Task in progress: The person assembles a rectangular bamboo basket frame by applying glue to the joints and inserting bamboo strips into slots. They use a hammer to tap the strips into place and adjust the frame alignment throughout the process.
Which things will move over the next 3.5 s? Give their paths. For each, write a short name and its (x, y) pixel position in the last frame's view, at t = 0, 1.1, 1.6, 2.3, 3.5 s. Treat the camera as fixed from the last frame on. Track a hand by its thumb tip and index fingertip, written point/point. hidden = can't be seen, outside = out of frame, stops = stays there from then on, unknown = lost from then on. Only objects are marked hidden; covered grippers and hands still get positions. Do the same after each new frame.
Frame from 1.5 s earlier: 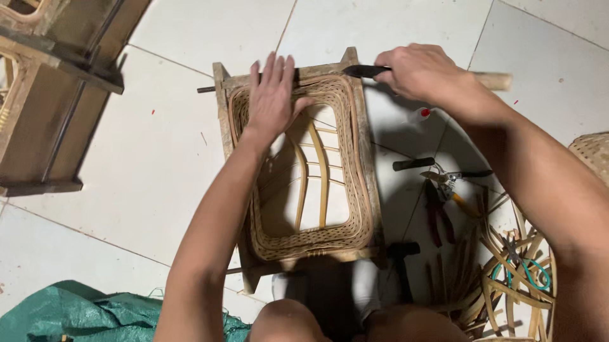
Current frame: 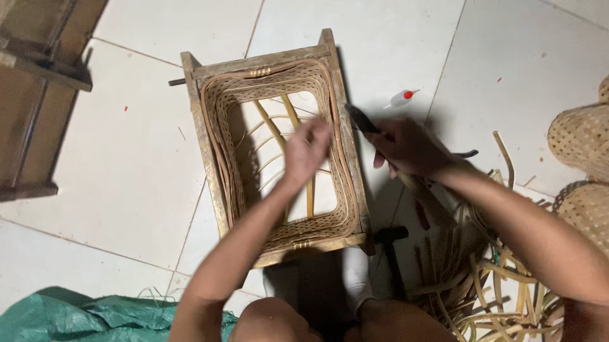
knife with dark blade and wooden handle: (395, 160) (368, 134) (382, 183) (452, 221) (439, 233)
left hand: (331, 124)/(318, 111) (340, 140)/(328, 125) (338, 142)/(327, 130) (323, 252)/(319, 220) (322, 247)/(307, 210)
right hand: (371, 134)/(375, 144) (345, 124)/(349, 131) (350, 146)/(354, 154) (445, 220)/(459, 221) (331, 167)/(356, 143)

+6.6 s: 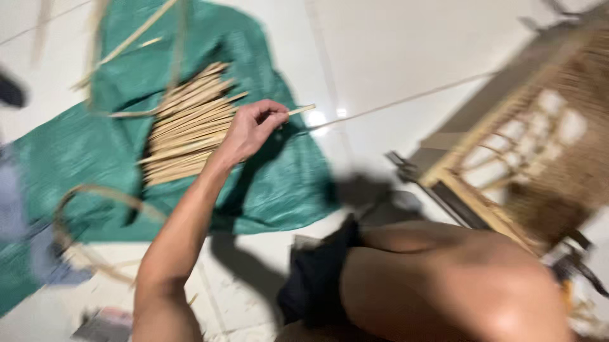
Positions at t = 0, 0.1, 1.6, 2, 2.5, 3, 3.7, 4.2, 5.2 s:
long bent bamboo rim strip: (271, 118) (331, 137) (387, 139) outside outside (566, 294) (518, 266) (507, 270) (509, 272)
left hand: (281, 117)/(283, 117) (374, 128)/(376, 116) outside outside outside outside (570, 146)/outside (514, 192)/(582, 171) (540, 312)/(518, 294)
right hand: (560, 202)/(580, 161) (557, 197)/(561, 153) unknown

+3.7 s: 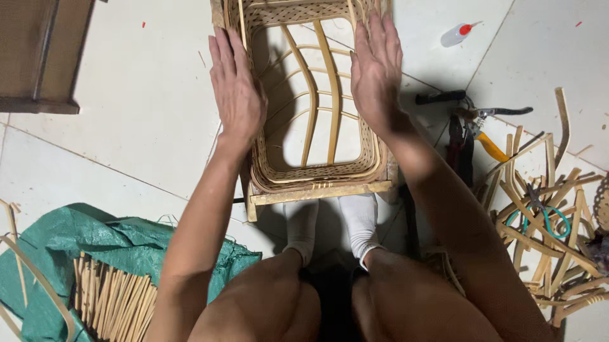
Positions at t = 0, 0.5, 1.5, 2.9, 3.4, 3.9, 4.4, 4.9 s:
long bent bamboo rim strip: (319, 181) (316, 192) (318, 191) (322, 193) (320, 195) (320, 190) (319, 198) (323, 187)
left hand: (244, 83)/(227, 29) (251, 151)/(239, 110) (365, 190)/(359, 185) outside (287, 18)/(305, 1) (317, 8)/outside (339, 16)/outside (265, 23)/outside
right hand: (360, 51)/(362, 21) (362, 74)/(368, 37) (366, 76)/(374, 39) (356, 80)/(370, 36) (360, 84)/(385, 48) (360, 40)/(371, 22) (356, 24)/(362, 14) (274, 177)/(274, 174)

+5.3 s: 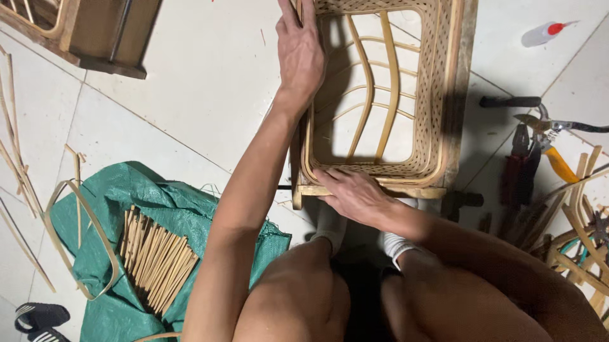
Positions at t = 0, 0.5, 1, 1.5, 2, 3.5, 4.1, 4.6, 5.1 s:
long bent bamboo rim strip: (376, 181) (369, 191) (367, 187) (372, 177) (370, 184) (374, 178) (386, 179) (385, 179) (372, 180)
left hand: (304, 40)/outside (315, 43)/(293, 5) (320, 56)/(286, 20) (302, 151)/(286, 107) (329, 26)/outside (314, 19)/outside (313, 21)/(291, 0) (311, 22)/outside (308, 24)/outside
right hand: (322, 202)/(318, 168) (343, 112)/(336, 78) outside outside outside (323, 88)/(322, 82) (306, 143)/(320, 158) (314, 188)/(327, 185) outside

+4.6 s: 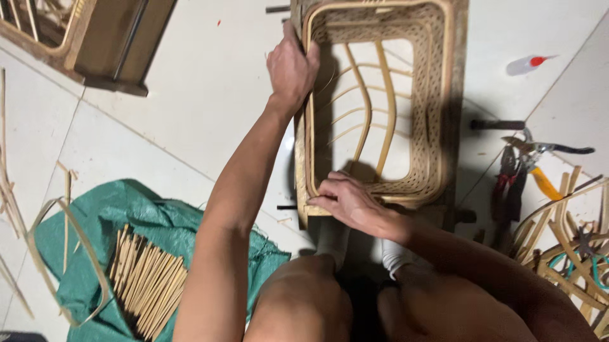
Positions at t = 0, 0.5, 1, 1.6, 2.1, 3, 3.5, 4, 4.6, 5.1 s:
knife with dark blade and wooden handle: (513, 207) (513, 207) (513, 207) (513, 207) (513, 207) (513, 207) (513, 207) (572, 222) (560, 182) (560, 182)
long bent bamboo rim strip: (383, 197) (370, 197) (372, 197) (375, 194) (375, 195) (364, 186) (352, 181) (363, 187) (364, 201) (365, 197)
pruning shears with yellow and black handles: (534, 154) (534, 154) (534, 154) (534, 154) (534, 154) (534, 154) (534, 154) (534, 154) (545, 160) (550, 187)
left hand: (312, 45)/(292, 23) (309, 47)/(292, 22) (311, 47)/(298, 23) (346, 16)/outside (362, 15)/outside (349, 16)/outside (332, 3)/outside (337, 26)/outside (349, 25)/(364, 7) (348, 32)/(367, 8)
right hand: (313, 205)/(326, 202) (404, 9)/outside (406, 13)/(404, 11) (415, 5)/(408, 1) (409, 5)/(405, 4) (524, 41)/(545, 20) (529, 194)/(539, 186) (535, 211)/(553, 207) (545, 186)/(569, 160) (528, 216)/(559, 196)

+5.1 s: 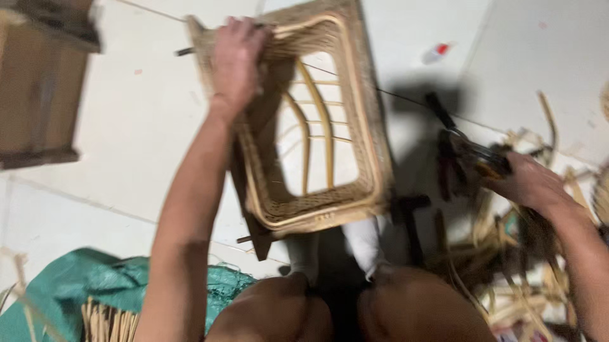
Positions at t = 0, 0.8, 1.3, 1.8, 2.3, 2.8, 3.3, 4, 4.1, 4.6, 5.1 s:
pruning shears with yellow and black handles: (481, 159) (516, 134) (302, 89) (292, 68) (291, 65) (295, 67) (478, 96) (465, 98) stops
left hand: (257, 58)/(266, 32) (254, 40)/(265, 18) (259, 43)/(265, 20) (265, 48)/(272, 20) (264, 51)/(273, 20) (266, 53)/(274, 20) (247, 42)/(282, 20) (278, 39)/(262, 32) (275, 41)/(261, 34) (275, 47)/(267, 33) (279, 53)/(277, 39)
right hand: (478, 184)/(500, 158) (499, 180)/(493, 162) (298, 109)/(298, 97) (286, 91)/(290, 84) (287, 88)/(289, 84) (288, 86)/(292, 87) (460, 117)/(498, 99) (344, 47)/(339, 56) (299, 19)/(296, 36) (285, 26)/(286, 33) (287, 30)/(291, 32)

